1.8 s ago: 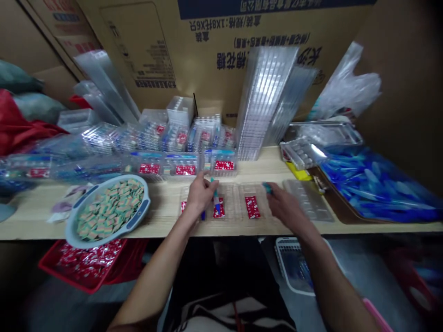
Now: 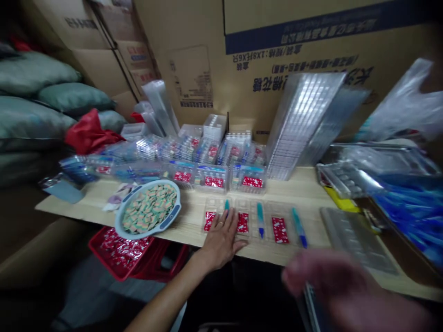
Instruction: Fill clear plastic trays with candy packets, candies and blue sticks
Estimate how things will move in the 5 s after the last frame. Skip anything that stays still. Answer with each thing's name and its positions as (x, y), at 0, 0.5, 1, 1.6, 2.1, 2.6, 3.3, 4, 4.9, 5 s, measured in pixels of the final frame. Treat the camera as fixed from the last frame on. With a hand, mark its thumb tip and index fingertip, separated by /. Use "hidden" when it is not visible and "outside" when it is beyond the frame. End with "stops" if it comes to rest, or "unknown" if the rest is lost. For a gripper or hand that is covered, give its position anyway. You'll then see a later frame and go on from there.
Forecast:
left hand: (245, 244)/(240, 215) (238, 237)/(232, 211) (148, 213)/(146, 203) (144, 203)/(147, 198) (148, 197)/(153, 191) (145, 195)/(147, 191) (150, 198)/(153, 192) (157, 209)/(158, 208) (150, 198)/(153, 195) (151, 197)/(153, 194)

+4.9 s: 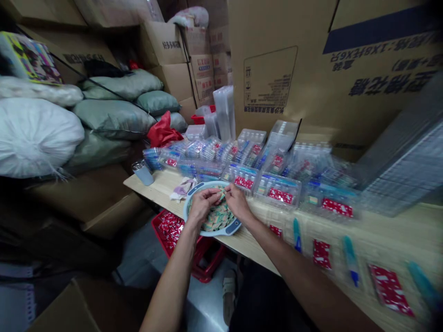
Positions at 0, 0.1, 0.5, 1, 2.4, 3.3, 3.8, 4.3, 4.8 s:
small green and beige candy packet: (222, 192) (222, 191) (224, 192) (238, 192) (277, 208) (278, 218) stops
left hand: (222, 194)/(220, 191) (222, 194)/(220, 190) (222, 194)/(223, 189) (244, 194)/(239, 189) (273, 212)/(278, 211) (230, 210)/(232, 209) (211, 190)/(214, 191) (214, 195)/(215, 189) (217, 194)/(216, 186)
right hand: (226, 193)/(225, 193) (226, 192)/(224, 193) (226, 192)/(224, 192) (254, 210)/(248, 205) (285, 271)/(275, 249) (282, 245)/(266, 230) (225, 200)/(220, 189) (220, 195)/(221, 195) (220, 194)/(220, 193)

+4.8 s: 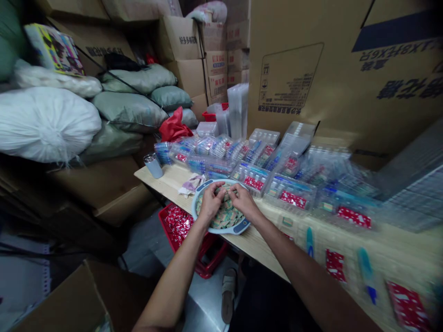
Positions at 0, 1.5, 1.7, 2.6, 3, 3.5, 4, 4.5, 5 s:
left hand: (226, 191)/(226, 183) (218, 184)/(215, 180) (228, 189)/(225, 187) (228, 189)/(226, 185) (227, 187)/(225, 186) (228, 190)/(227, 186) (227, 189)/(229, 186) (229, 189)/(227, 185) (226, 187)/(224, 184)

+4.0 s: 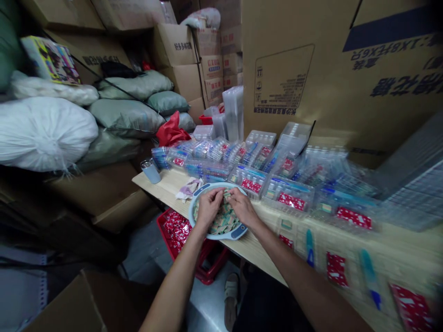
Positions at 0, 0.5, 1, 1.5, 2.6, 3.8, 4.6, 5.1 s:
small green and beige candy packet: hidden hidden hidden hidden (227, 191) (317, 216) (335, 230) (339, 234)
left hand: (222, 193)/(225, 189) (224, 193)/(223, 189) (222, 191)/(220, 188) (221, 191)/(218, 185) (226, 196)/(227, 191) (314, 220)/(319, 221) (330, 227)/(335, 232) (331, 234)/(333, 240)
right hand: (228, 197)/(226, 197) (228, 197)/(227, 197) (226, 198)/(225, 194) (224, 200)/(224, 199) (228, 197)/(227, 191) (327, 281)/(316, 255) (329, 300)/(322, 261) (328, 298)/(321, 260)

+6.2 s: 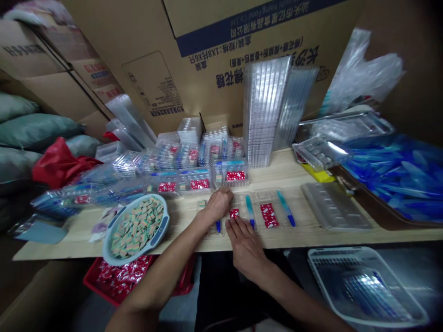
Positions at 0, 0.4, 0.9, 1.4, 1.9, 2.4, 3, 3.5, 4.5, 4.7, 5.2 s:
left hand: (228, 199)/(231, 202) (228, 199)/(231, 198) (229, 190)/(229, 186) (233, 196)/(230, 191) (227, 192)/(225, 187) (231, 199)/(233, 195) (226, 195)/(229, 197) (221, 203)/(228, 204) (168, 221)/(174, 213) (146, 226)/(147, 225) (136, 212)/(136, 215)
right hand: (234, 248)/(226, 223) (232, 248)/(225, 224) (236, 236)/(227, 216) (243, 192)/(244, 195) (266, 191)/(264, 192) (258, 196)/(251, 194) (245, 209)/(234, 203) (241, 207)/(232, 206) unknown

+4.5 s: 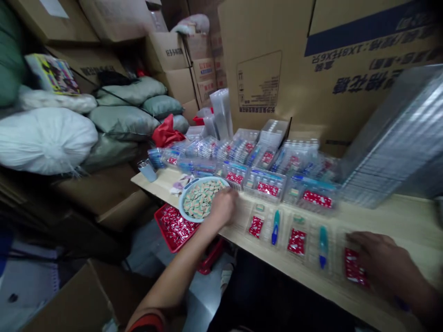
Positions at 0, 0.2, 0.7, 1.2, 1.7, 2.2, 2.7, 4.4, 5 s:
small green and beige candy packet: hidden hidden (206, 185) (310, 208) (369, 217) (374, 224) (380, 224) (359, 229) (362, 228)
left hand: (233, 203)/(239, 199) (213, 197)/(213, 197) (212, 183)/(212, 185) (307, 202)/(302, 201) (364, 217)/(358, 216) (373, 226)/(368, 219) (370, 222)/(370, 217) (350, 229)/(356, 233) (348, 202)/(352, 202)

